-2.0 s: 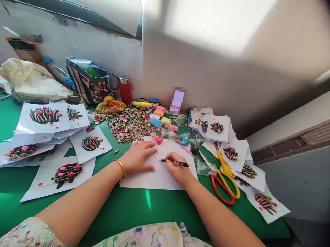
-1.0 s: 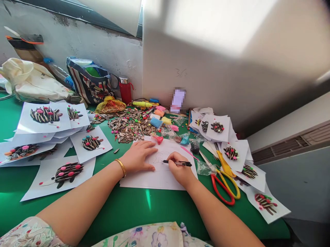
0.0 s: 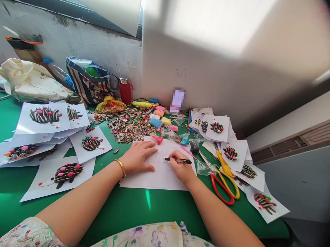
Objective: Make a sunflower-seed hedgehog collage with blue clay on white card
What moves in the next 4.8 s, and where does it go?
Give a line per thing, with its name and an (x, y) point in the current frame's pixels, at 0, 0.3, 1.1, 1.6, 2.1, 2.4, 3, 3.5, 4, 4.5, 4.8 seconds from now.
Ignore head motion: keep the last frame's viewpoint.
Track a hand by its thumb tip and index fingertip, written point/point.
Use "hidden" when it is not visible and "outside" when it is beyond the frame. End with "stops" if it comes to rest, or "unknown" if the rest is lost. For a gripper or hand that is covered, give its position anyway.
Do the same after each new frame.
right hand: (172, 159)/(170, 160) (172, 157)/(169, 158) (172, 157)/(170, 157) (172, 155)/(170, 155) (173, 155)/(171, 155) (173, 156)/(171, 156) (173, 158)/(170, 159) (174, 157)/(171, 158) (175, 156)/(172, 157) stops

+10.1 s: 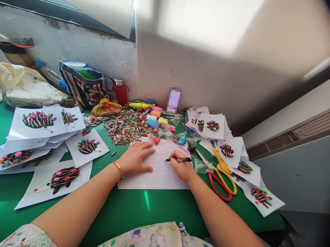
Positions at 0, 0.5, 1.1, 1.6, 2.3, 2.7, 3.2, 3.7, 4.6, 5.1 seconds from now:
black pen: (178, 160) (180, 159) (181, 158) (178, 161) (180, 158) (178, 158) (173, 161) (170, 160) (184, 152) (180, 154)
right hand: (173, 160)/(170, 161) (174, 159)/(171, 160) (176, 158)/(173, 159) (172, 160)/(169, 162) (173, 157)/(171, 159) (171, 156)/(168, 152) (167, 160)/(162, 158) (163, 160)/(159, 158) (176, 149)/(174, 146) (172, 151)/(170, 149)

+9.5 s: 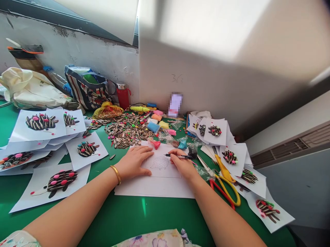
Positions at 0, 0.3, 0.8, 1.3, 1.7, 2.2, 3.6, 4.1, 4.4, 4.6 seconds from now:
black pen: (178, 156) (180, 156) (182, 154) (182, 154) (182, 154) (182, 154) (178, 166) hidden hidden hidden
right hand: (172, 155)/(169, 154) (173, 154)/(170, 153) (176, 151)/(174, 150) (175, 151)/(173, 150) (175, 151)/(173, 150) (175, 151)/(172, 150) (170, 161)/(167, 161) unknown

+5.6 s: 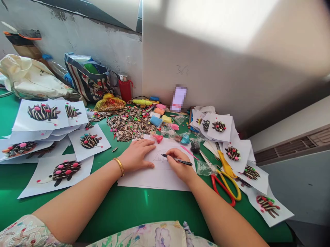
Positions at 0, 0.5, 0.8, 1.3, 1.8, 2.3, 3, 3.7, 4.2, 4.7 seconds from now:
black pen: (176, 160) (182, 153) (183, 153) (183, 153) (183, 151) (183, 152) (182, 152) (183, 151) (181, 153) (169, 162)
right hand: (169, 156)/(166, 156) (175, 150)/(173, 149) (176, 150)/(174, 151) (177, 149)/(174, 151) (176, 148)/(173, 149) (176, 148)/(173, 148) (176, 147)/(173, 148) (176, 148)/(173, 148) (174, 150)/(171, 149) (162, 160)/(158, 161)

